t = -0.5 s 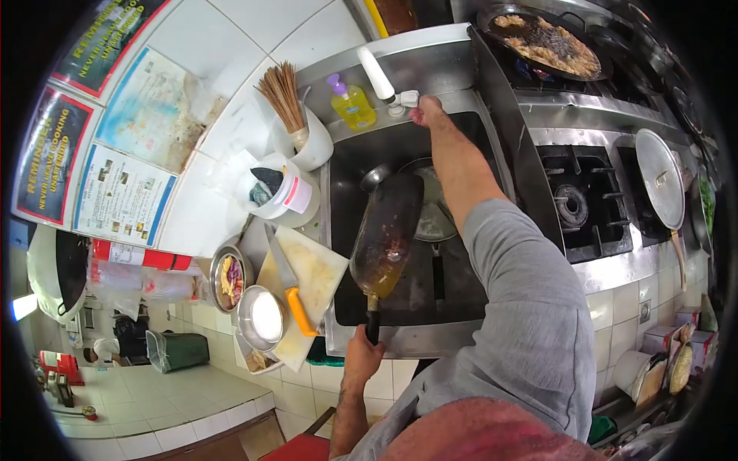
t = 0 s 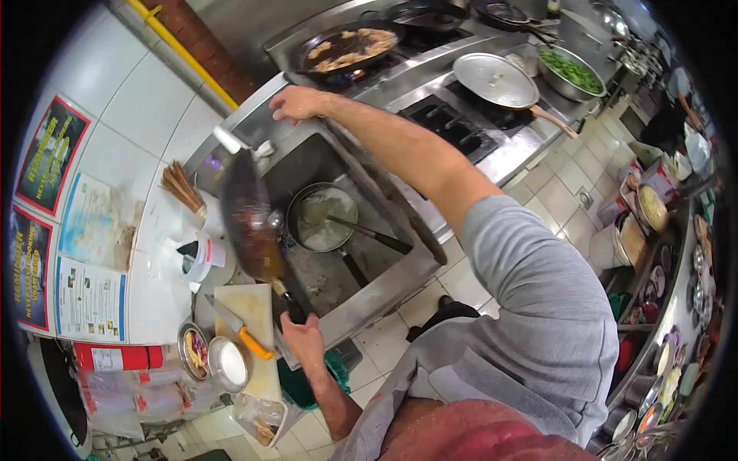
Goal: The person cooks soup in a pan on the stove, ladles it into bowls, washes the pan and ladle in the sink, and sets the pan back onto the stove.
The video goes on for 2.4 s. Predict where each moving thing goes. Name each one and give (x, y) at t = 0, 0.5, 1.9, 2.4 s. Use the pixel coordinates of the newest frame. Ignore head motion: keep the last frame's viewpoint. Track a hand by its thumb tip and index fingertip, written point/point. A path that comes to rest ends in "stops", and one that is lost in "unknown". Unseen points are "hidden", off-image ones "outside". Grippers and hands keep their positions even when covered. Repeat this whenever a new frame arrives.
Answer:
black wok pan: (250, 219) (410, 106) (429, 125) (426, 130)
left hand: (311, 318)/(297, 314) (481, 213)/(472, 202) (423, 125)/(393, 106) (399, 134)/(383, 116)
right hand: (282, 120)/(281, 114) (554, 167)/(540, 161) (520, 56)/(514, 58) (519, 66)/(514, 69)

